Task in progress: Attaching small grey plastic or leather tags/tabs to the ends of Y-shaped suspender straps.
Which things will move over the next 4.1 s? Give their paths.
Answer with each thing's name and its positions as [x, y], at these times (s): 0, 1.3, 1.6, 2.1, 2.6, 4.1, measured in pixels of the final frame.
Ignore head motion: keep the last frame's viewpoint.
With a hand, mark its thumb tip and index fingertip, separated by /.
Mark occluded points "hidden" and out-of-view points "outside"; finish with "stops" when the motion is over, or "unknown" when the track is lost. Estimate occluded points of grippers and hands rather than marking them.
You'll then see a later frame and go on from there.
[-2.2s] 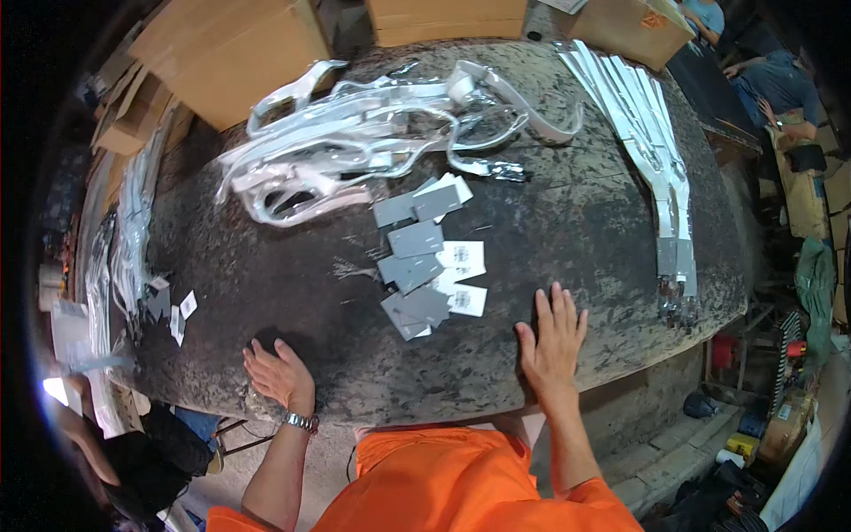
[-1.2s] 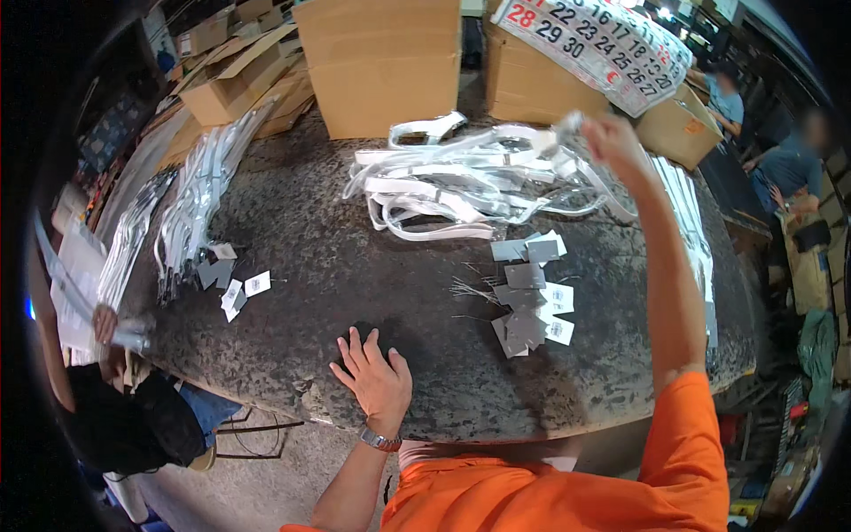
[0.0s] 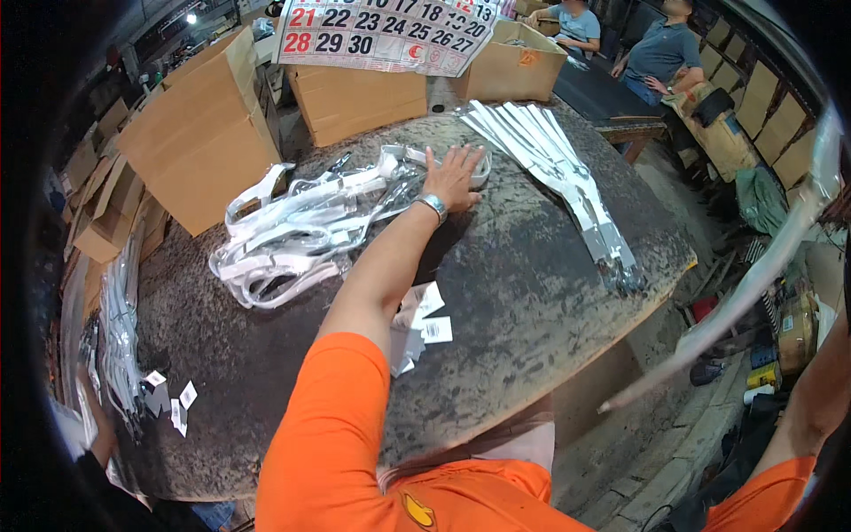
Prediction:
white Y-shaped suspender strap in clear plastic: [758, 277] [504, 259] [502, 262] [497, 262] [502, 276] [519, 53]
left hand: [477, 183]/[482, 153] [519, 328]/[509, 324] [519, 336]/[507, 325] [522, 328]/[510, 327] [534, 328]/[526, 333] [511, 384]/[507, 381]
right hand: outside [533, 355]/[532, 333] [533, 354]/[534, 334] [537, 363]/[541, 340] [536, 379]/[547, 348] unknown

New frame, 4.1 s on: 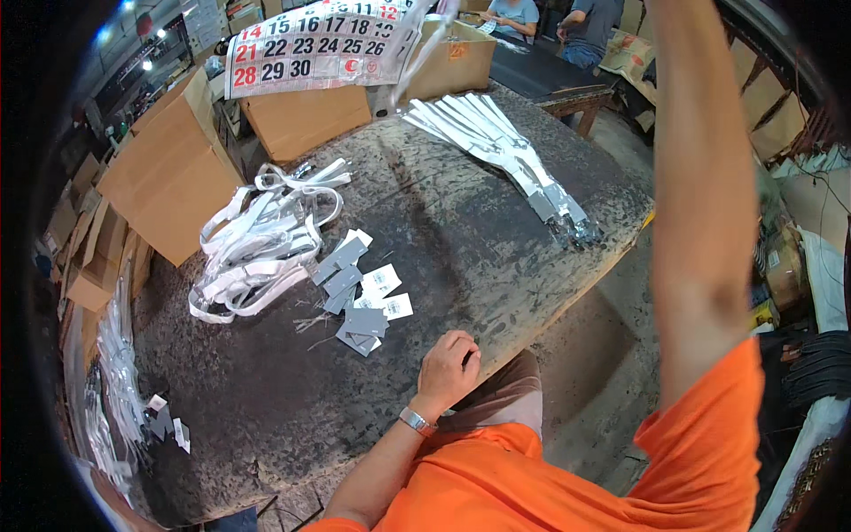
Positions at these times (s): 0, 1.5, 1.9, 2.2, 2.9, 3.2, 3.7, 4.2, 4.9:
white Y-shaped suspender strap in clear plastic: [428, 47] [489, 239] [478, 237] stops
left hand: [476, 353]/[471, 350] [505, 309]/[492, 304] [479, 270]/[459, 255] [426, 324]/[414, 311] [351, 335]/[336, 315] [350, 332]/[334, 310] [349, 331]/[339, 317] [341, 326]/[338, 317] [334, 348]/[318, 332]

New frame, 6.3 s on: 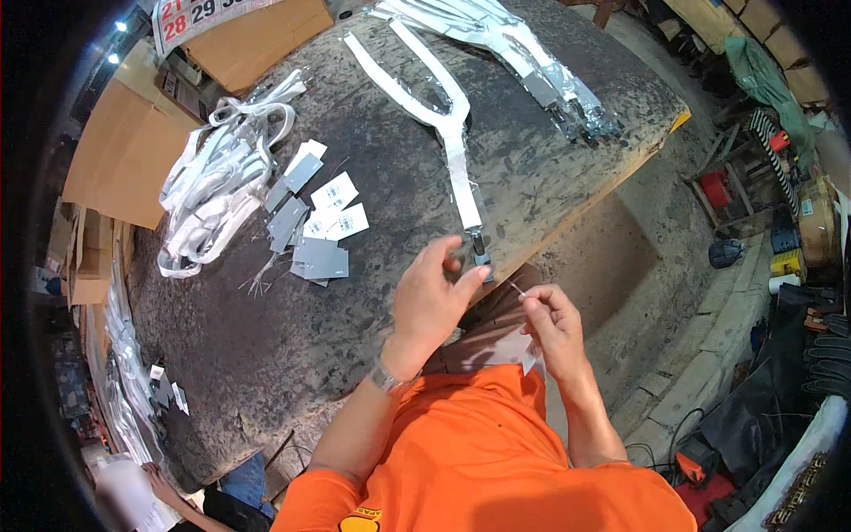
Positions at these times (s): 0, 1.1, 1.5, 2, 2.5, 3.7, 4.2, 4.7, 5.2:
white Y-shaped suspender strap in clear plastic: [451, 129] [452, 137] [442, 155] [438, 166] [436, 165] [436, 166] [433, 170] stops
grey hang tag with string: [535, 348] [504, 352] [507, 370] [518, 360] [502, 347] [489, 339] [484, 340] [481, 324] [477, 307]
left hand: [484, 273]/[456, 244] [485, 242]/[450, 215] [462, 238]/[448, 217] [444, 241]/[441, 224] [444, 240]/[445, 227] [440, 259]/[430, 235] [428, 276]/[432, 270] [422, 265]/[424, 261] [451, 290]/[450, 286]
right hand: [528, 301]/[523, 299] [488, 284]/[494, 289] [482, 320]/[488, 324] [513, 287]/[511, 295] [497, 269]/[494, 277] [465, 265]/[465, 274] [459, 274]/[459, 280] [492, 311]/[485, 299] [490, 290]/[492, 284]

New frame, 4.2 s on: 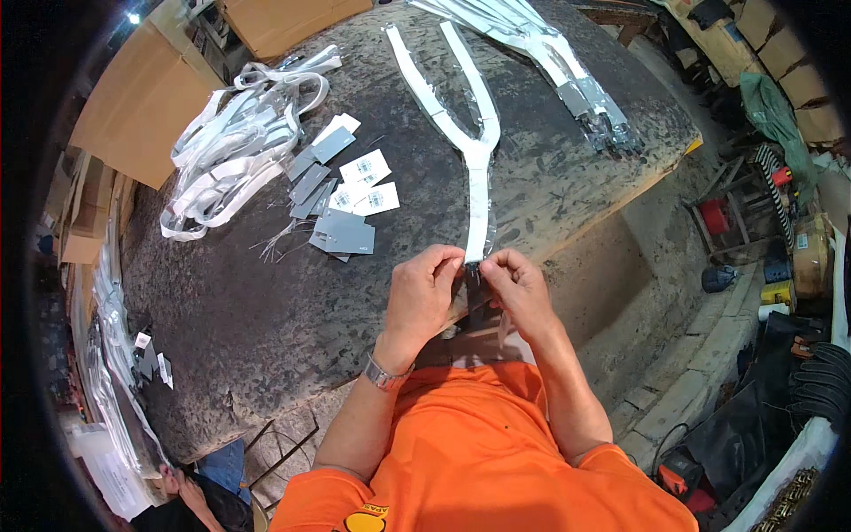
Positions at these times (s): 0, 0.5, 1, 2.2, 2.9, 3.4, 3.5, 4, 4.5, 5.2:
white Y-shaped suspender strap in clear plastic: [477, 154] [479, 155] [479, 155] [479, 155] [484, 155] [483, 152] [483, 151] [488, 152] [488, 155] [494, 156]
grey hang tag with string: [505, 327] [505, 311] [504, 293] [506, 344] [517, 279] [530, 251] [530, 253] [570, 251] [543, 268] [541, 273]
left hand: [457, 259]/[460, 254] [456, 245]/[457, 242] [482, 273]/[481, 269] [470, 283]/[470, 285] [478, 289]/[477, 277] [521, 267]/[516, 263] [517, 263]/[513, 258] [509, 226]/[510, 232] [501, 194]/[512, 201] [496, 191]/[519, 199]
right hand: [487, 259]/[486, 266] [514, 299]/[508, 287] [516, 278]/[519, 273] [483, 288]/[488, 282] [528, 287]/[532, 276] [531, 269]/[529, 256] [524, 276]/[519, 266] [574, 262]/[554, 263] [561, 279]/[554, 267] [564, 270]/[555, 258]

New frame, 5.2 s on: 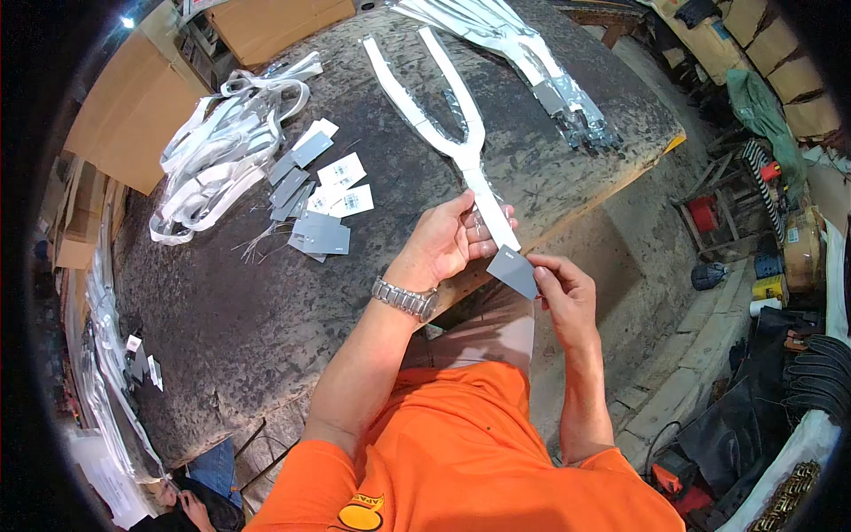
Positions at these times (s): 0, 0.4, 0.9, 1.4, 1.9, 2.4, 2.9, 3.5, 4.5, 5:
grey hang tag with string: [515, 271] [520, 262] [516, 266] [511, 275] [515, 277] [516, 278] [521, 274] [519, 267] [524, 258] [509, 253]
left hand: [469, 191]/[492, 198] [469, 195]/[493, 201] [484, 200]/[498, 205] [477, 195]/[494, 206] [478, 203]/[491, 207] [492, 209]/[499, 215] [493, 214]/[504, 217] [486, 209]/[501, 216] [510, 234]/[513, 223] [512, 247]/[507, 229]
right hand: [538, 268]/[528, 256] [544, 263]/[537, 250] [541, 270]/[533, 257] [538, 274]/[527, 264] [540, 268]/[528, 261] [542, 271]/[528, 264] [547, 266]/[534, 260] [546, 259]/[531, 254] [546, 256]/[541, 244] [522, 268]/[527, 248]

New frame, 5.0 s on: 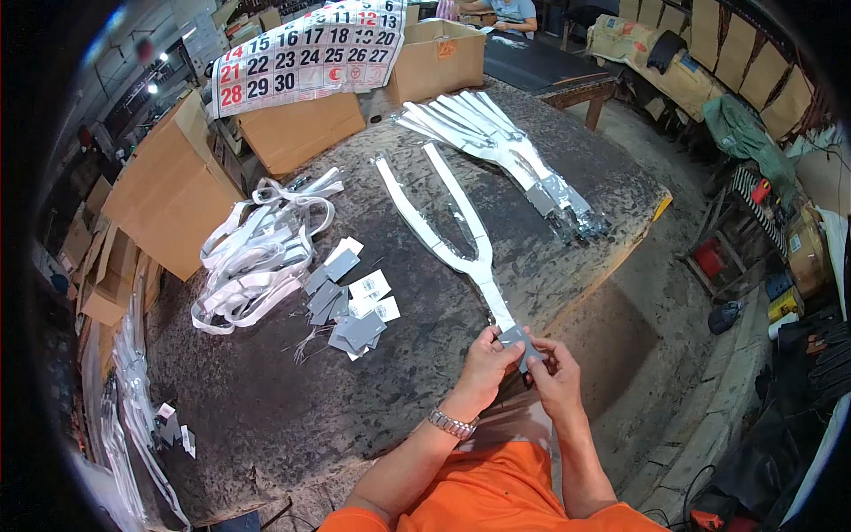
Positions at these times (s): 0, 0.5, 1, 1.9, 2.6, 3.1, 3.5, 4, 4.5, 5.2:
white Y-shaped suspender strap in clear plastic: [479, 270] [482, 272] [480, 268] [479, 265] [478, 261] [475, 266] [476, 272] [474, 278] [485, 288] [476, 281]
grey hang tag with string: [519, 346] [515, 344] [502, 330] [493, 343] [494, 328] [500, 341] [505, 348] [508, 349] [517, 346] [508, 335]
left hand: [520, 341]/[515, 326] [517, 338]/[517, 328] [516, 363]/[516, 354] [501, 377]/[503, 379] [500, 349]/[498, 358] [518, 383]/[518, 390] [492, 326]/[510, 320] [475, 294]/[497, 294] [500, 310]/[511, 306] [500, 314]/[510, 312]
right hand: [531, 358]/[534, 340] [534, 360]/[534, 343] [527, 344]/[529, 340] [514, 366]/[516, 361] [521, 380]/[512, 388] [530, 375]/[526, 378] [525, 385]/[525, 379] [519, 379]/[523, 377] [527, 372]/[532, 363] [542, 379]/[531, 374]

